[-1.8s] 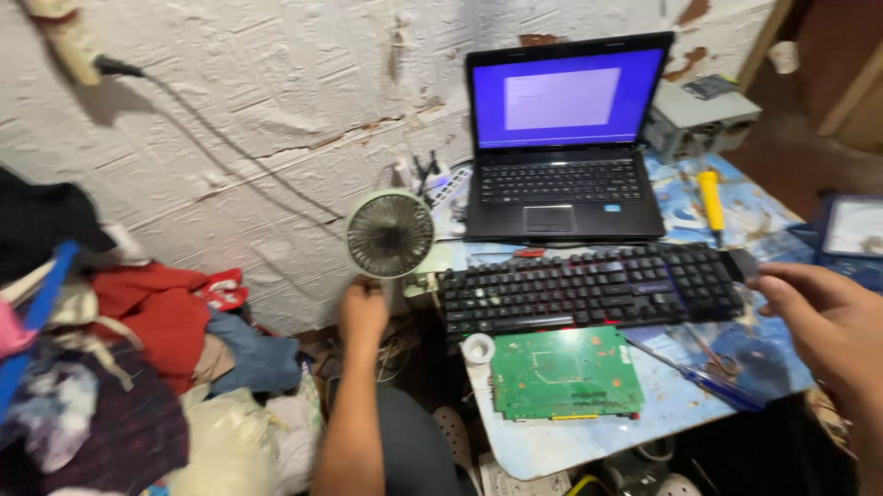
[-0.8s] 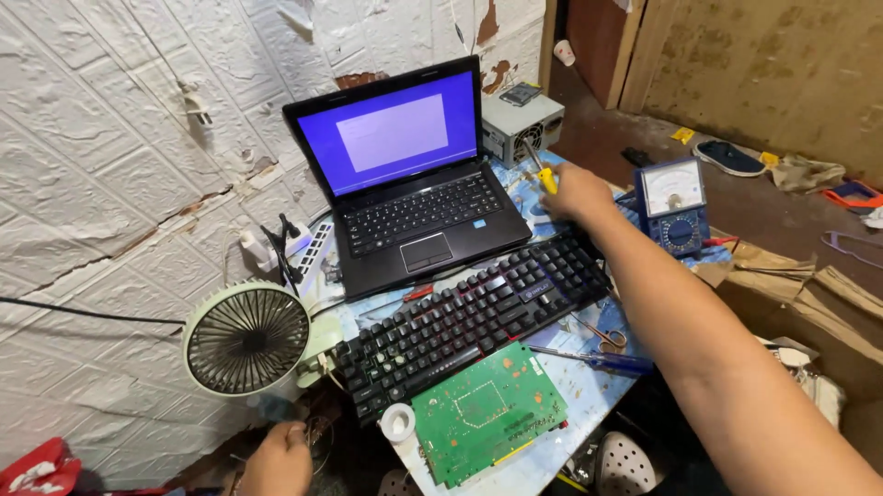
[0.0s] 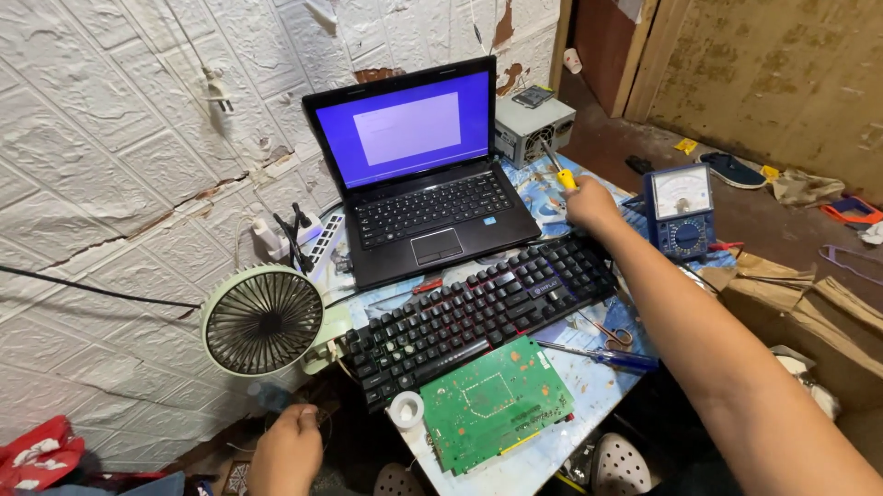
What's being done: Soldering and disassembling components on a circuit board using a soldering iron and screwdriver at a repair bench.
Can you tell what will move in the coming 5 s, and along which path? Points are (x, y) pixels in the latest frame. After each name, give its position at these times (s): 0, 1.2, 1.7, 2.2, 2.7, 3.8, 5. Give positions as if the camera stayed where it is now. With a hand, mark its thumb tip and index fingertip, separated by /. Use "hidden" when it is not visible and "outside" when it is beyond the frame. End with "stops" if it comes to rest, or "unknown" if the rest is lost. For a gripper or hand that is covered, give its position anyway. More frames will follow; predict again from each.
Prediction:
yellow soldering iron: (566, 178) (602, 78) (531, 74) (485, 75) (573, 116) (676, 319) (575, 402)
white spool of solder wire: (406, 409) (406, 409) (406, 409) (406, 409) (406, 409) (406, 409) (389, 443)
left hand: (305, 410)/(313, 412) (319, 410)/(328, 417) (310, 411)/(320, 412) (318, 222)/(284, 190) (158, 212)/(160, 230) outside (386, 459)/(390, 445)
right hand: (565, 190)/(571, 184) (595, 99)/(588, 84) (513, 76)/(504, 70) (463, 68)/(436, 61) (554, 118)/(540, 124) (731, 399)/(696, 342) (567, 455)/(572, 449)

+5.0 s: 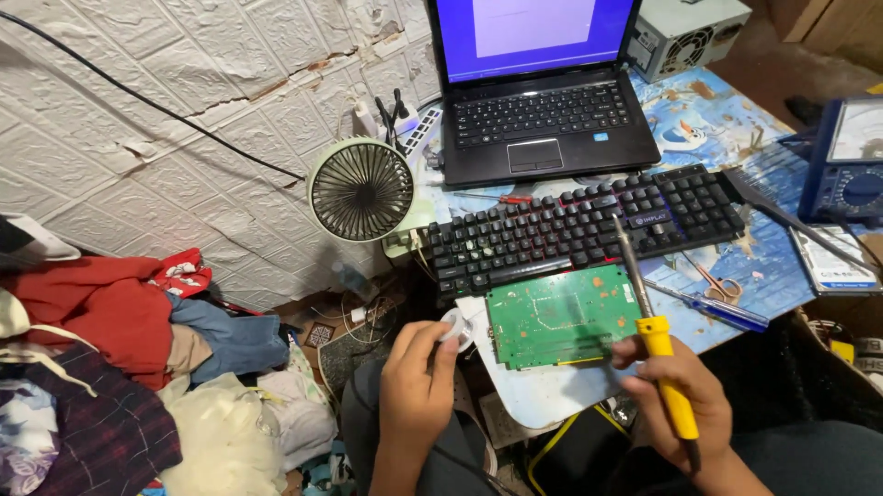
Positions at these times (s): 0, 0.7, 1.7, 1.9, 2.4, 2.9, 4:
yellow soldering iron: (655, 335) (650, 365) (671, 381) (679, 371) (678, 340) (673, 333) (666, 337)
white spool of solder wire: (454, 328) (577, 411) hidden hidden (477, 399) (484, 412) hidden
left hand: (450, 339)/(455, 331) (569, 418)/(577, 405) (610, 435)/(608, 438) (587, 422)/(592, 415) (509, 382)/(511, 389) (515, 394)/(512, 403) (587, 366)/(593, 358)
right hand: (630, 383)/(638, 379) (610, 418)/(641, 414) (642, 433)/(662, 430) (648, 424)/(670, 421) (632, 374)/(645, 373) (628, 362)/(642, 359) (627, 379)/(642, 381)

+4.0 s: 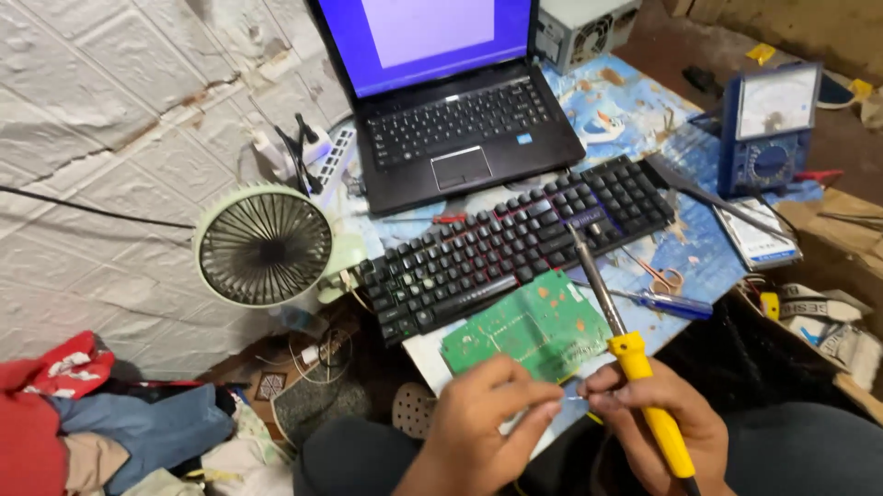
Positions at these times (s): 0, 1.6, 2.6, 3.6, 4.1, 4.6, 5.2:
yellow soldering iron: (631, 353) (691, 489) (658, 468) stops
left hand: (557, 402)/(561, 392) (502, 369)/(495, 368) (506, 380)/(500, 379) stops
right hand: (599, 404)/(615, 407) outside/(698, 488) outside/(671, 461) outside/(652, 463) outside/(658, 464) outside/(671, 464) outside/(668, 462)

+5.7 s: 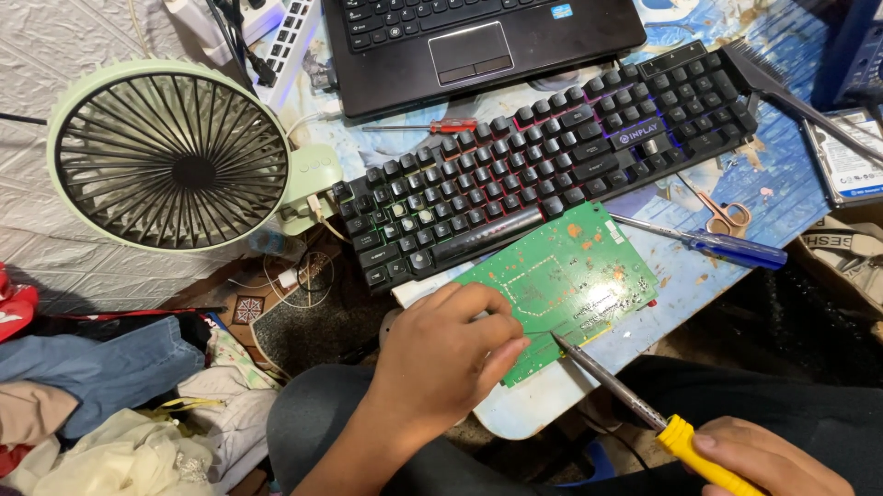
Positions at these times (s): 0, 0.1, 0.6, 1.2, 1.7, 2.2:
left hand: (521, 344)/(513, 342) (521, 343)/(513, 342) (522, 342)/(514, 343) (518, 340)/(505, 343) (522, 342)/(510, 341) (514, 330)/(497, 330)

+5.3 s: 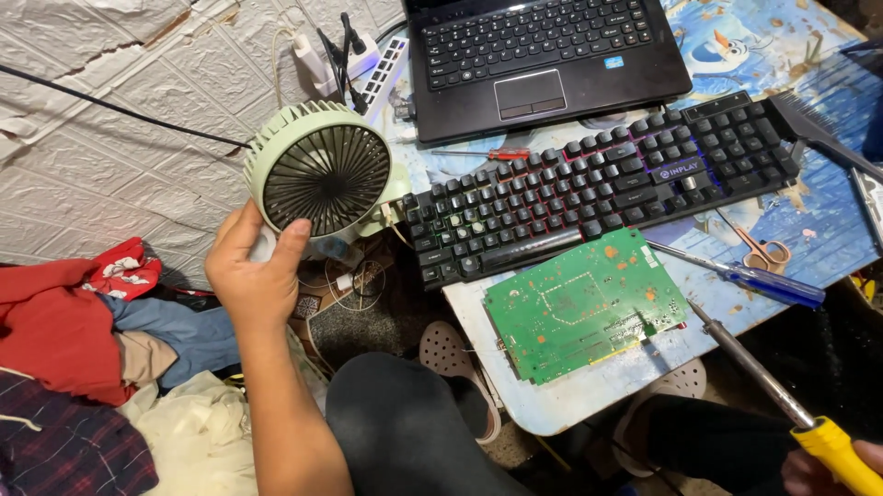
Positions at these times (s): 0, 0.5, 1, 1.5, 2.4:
yellow soldering iron: (817, 435) (814, 439) (812, 442) (808, 440) (714, 472)
white spool of solder wire: (262, 244) (255, 243) (248, 261) (242, 278) hidden
left hand: (302, 220)/(269, 187) (292, 218)/(270, 185) (276, 215)/(270, 190) (223, 251)/(197, 223) (552, 353)/(551, 349)

